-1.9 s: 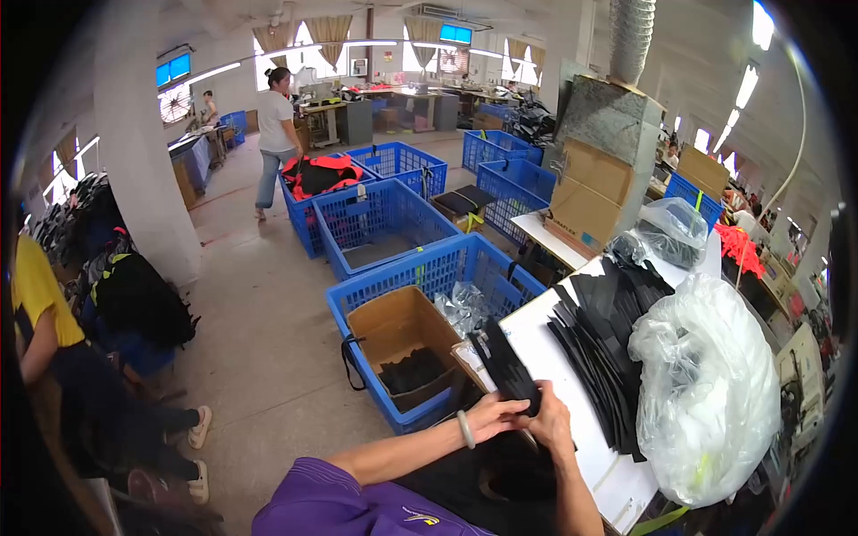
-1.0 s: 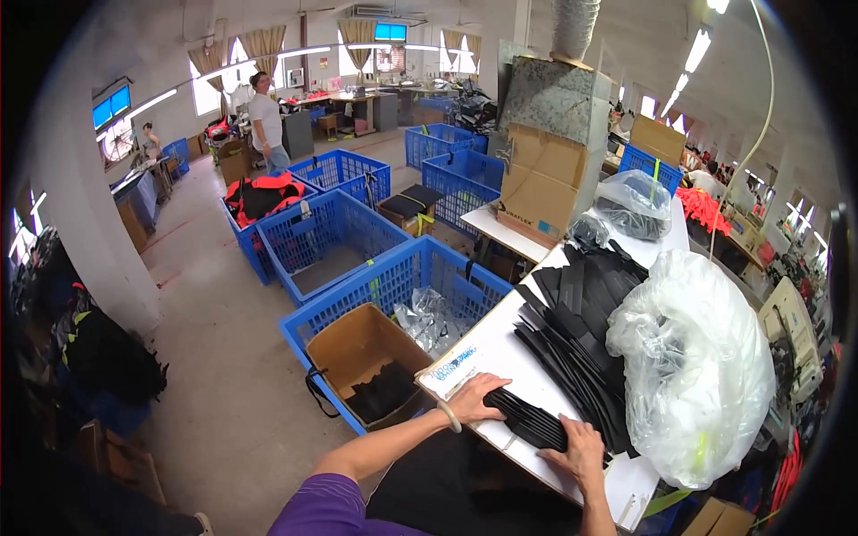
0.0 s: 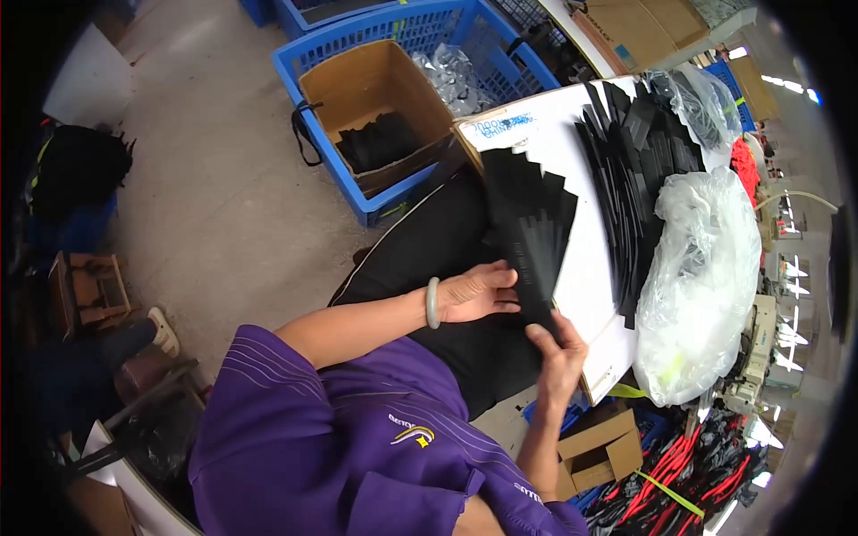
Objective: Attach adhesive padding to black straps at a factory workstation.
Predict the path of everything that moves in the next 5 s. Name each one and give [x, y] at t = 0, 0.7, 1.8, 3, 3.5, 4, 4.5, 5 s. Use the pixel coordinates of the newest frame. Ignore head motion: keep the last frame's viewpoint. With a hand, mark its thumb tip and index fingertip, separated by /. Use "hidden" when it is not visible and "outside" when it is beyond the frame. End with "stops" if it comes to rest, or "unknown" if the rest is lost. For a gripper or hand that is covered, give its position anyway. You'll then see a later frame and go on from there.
bundle of black straps: [532, 239] [348, 85] [391, 117] [388, 116] [354, 9] [362, 76] [374, 162] [379, 136]
left hand: [513, 274]/[530, 271] [359, 89]/[363, 81] [383, 96]/[398, 101] [381, 92]/[395, 98] outside [350, 68]/[348, 59] [353, 183]/[340, 190] [335, 93]/[335, 98]
right hand: [533, 330]/[543, 310] [520, 149]/[537, 134] unknown

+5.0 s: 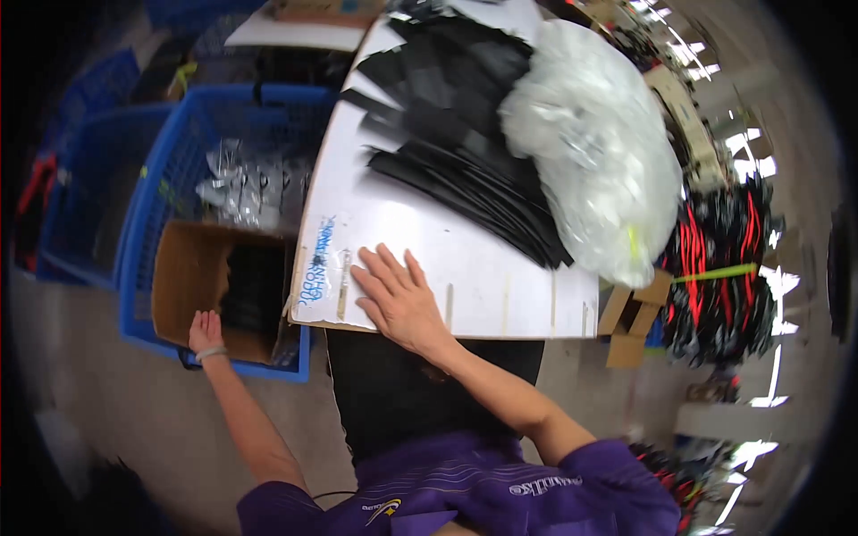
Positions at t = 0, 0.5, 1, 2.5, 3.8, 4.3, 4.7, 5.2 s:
black strap: hidden hidden hidden [477, 127] [520, 299] [525, 278] [569, 266] [504, 294]
left hand: [195, 310]/[199, 309] [364, 247]/[353, 232] [444, 238]/[433, 226] [440, 228]/[428, 222] [538, 294]/[547, 281] [534, 250]/[539, 269] [578, 246]/[580, 255] [510, 255]/[508, 284]
right hand: [363, 301]/[359, 269] [501, 190]/[502, 181] [435, 89]/[465, 79] [490, 156]/[499, 155] [539, 336]/[540, 335] [532, 310]/[536, 304] [561, 306]/[576, 292] [617, 187]/[618, 178]

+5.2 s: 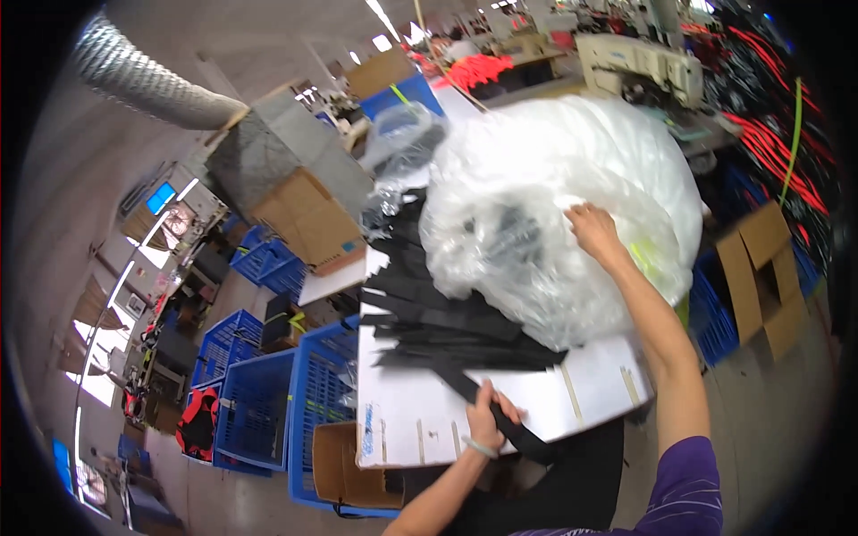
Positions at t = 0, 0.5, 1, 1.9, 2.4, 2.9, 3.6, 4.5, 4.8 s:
black strap: [496, 413] [490, 417] [493, 404] [413, 432] [445, 439] [446, 429] [466, 424] [453, 431] [451, 433]
small white padding piece: hidden [562, 228] [524, 377] [448, 430] [471, 446] [475, 441] [501, 440] [471, 443] hidden
left hand: [483, 381]/[497, 403] [503, 404]/[502, 410] [500, 385]/[498, 363] [428, 420]/[427, 417] [391, 395]/[418, 409] [402, 388]/[420, 403] [434, 376]/[451, 395] [418, 397]/[440, 410] [423, 401]/[445, 414]
right hand: [576, 227]/[569, 219] [571, 237]/[566, 233] [525, 371]/[525, 369] [445, 434]/[459, 425] [472, 453]/[486, 442] [485, 447]/[495, 438] [510, 460]/[520, 457] [479, 449]/[481, 442] [477, 447]/[478, 442]

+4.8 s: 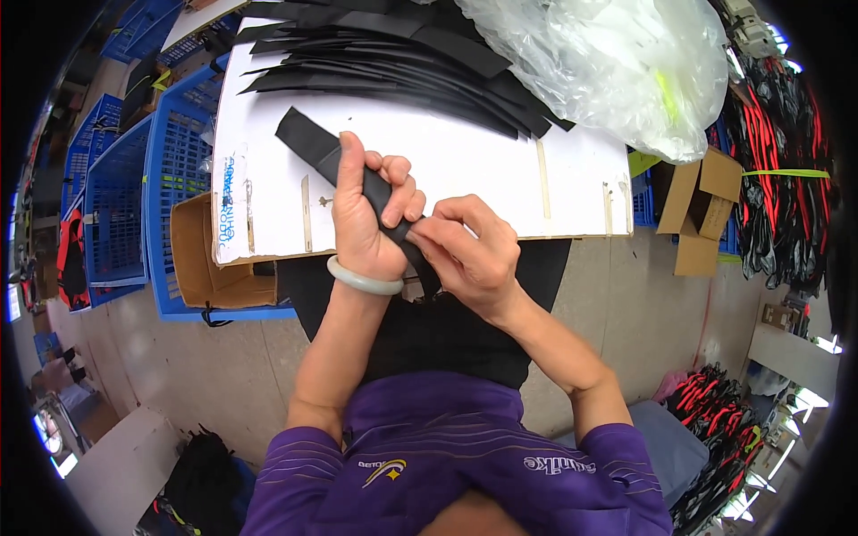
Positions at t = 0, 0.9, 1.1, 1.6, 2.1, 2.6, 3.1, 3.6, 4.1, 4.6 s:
black strap: [379, 201] [365, 189] [398, 224] [404, 198] [485, 200] [503, 203] [499, 202] [496, 204] stops
left hand: [338, 138]/[373, 166] [377, 167]/[393, 183] [475, 240]/[434, 226] [390, 177]/[451, 176] [466, 254]/[493, 200] [498, 247]/[523, 203] [508, 235]/[532, 206] [516, 237]/[533, 206] [526, 241]/[541, 202] [535, 248]/[548, 205]
right hand: [418, 233]/[426, 226] [427, 281]/[433, 248] [432, 281]/[441, 265] [463, 246]/[467, 231] [533, 231]/[539, 211] [550, 242]/[558, 216] [551, 239]/[558, 216] unknown

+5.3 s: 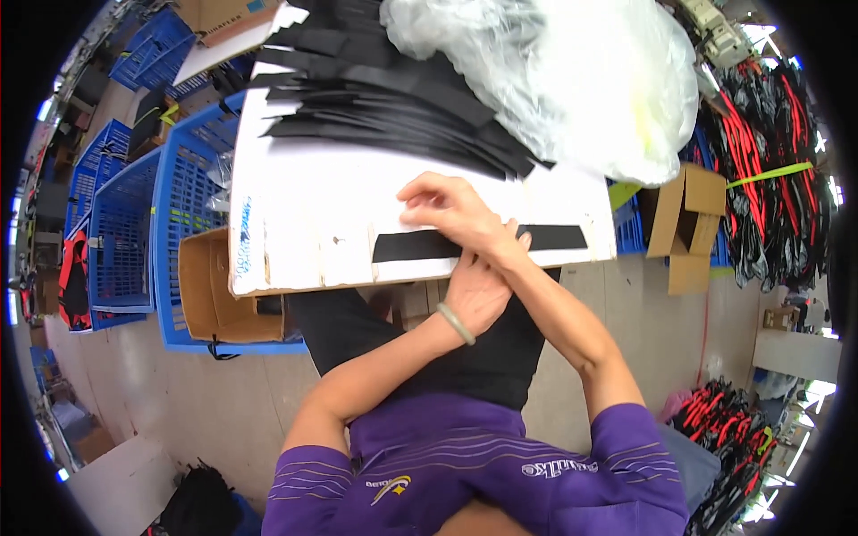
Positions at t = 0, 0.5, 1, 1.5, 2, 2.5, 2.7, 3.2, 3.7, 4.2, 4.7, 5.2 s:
black strap: [480, 241] [331, 201] [311, 202] stops
black strap: hidden [364, 79] [376, 184] [423, 203] [444, 181] [466, 169] [450, 193] [439, 214] [455, 178] [365, 187] [338, 208] [383, 201]
small white padding piece: hidden hidden hidden hidden hidden hidden hidden [572, 51] [537, 201] [442, 205] [420, 247] [449, 227]
left hand: [517, 278]/[524, 240] [357, 235]/[345, 194] [367, 166]/[380, 143] [436, 186]/[430, 189] [429, 141]/[461, 156] [471, 125]/[476, 166] [422, 121]/[442, 160] [454, 185]/[454, 202] [515, 202]/[510, 164] [438, 196]/[430, 189] [269, 137]/[302, 156] [329, 133]/[365, 156]
right hand: [407, 214]/[405, 202] [398, 82]/[408, 77] [444, 215]/[460, 175] [483, 246]/[483, 253] [484, 228]/[496, 212] [488, 231]/[501, 208] [595, 103]/[593, 104] [576, 68]/[571, 58] [534, 189]/[529, 188] [455, 228]/[467, 212] [434, 263]/[449, 253] [453, 240]/[479, 230]

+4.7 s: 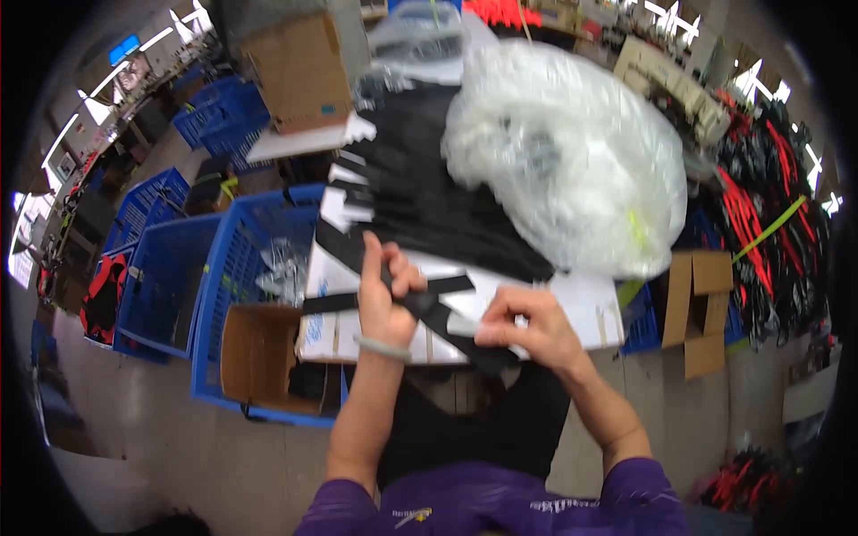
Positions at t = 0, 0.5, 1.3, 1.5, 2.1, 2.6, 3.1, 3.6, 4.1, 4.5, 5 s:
black strap: [412, 297] [444, 296] [424, 281] [427, 286] [444, 272] [456, 289] [456, 284] [475, 304] [475, 287] [518, 331] [521, 332]
small white padding piece: [472, 327] [491, 316] [466, 303] hidden hidden hidden hidden hidden hidden hidden hidden
left hand: [366, 237]/[388, 255] [410, 242]/[434, 262] [391, 238]/[414, 250] [396, 240]/[418, 255] [407, 212]/[432, 230] [416, 227]/[444, 245] [518, 286]/[506, 290] [546, 319]/[532, 317] [453, 276]/[485, 275] [503, 374]/[523, 331] [512, 367]/[540, 333]
right hand: [481, 338]/[491, 332] [493, 325]/[511, 318] [477, 317]/[486, 310] [460, 315]/[469, 308] [475, 327]/[480, 297] [474, 346]/[477, 311] [483, 356]/[492, 335] [490, 360]/[508, 356] [525, 319]/[533, 314] [541, 350]/[544, 332] [554, 360]/[560, 336]

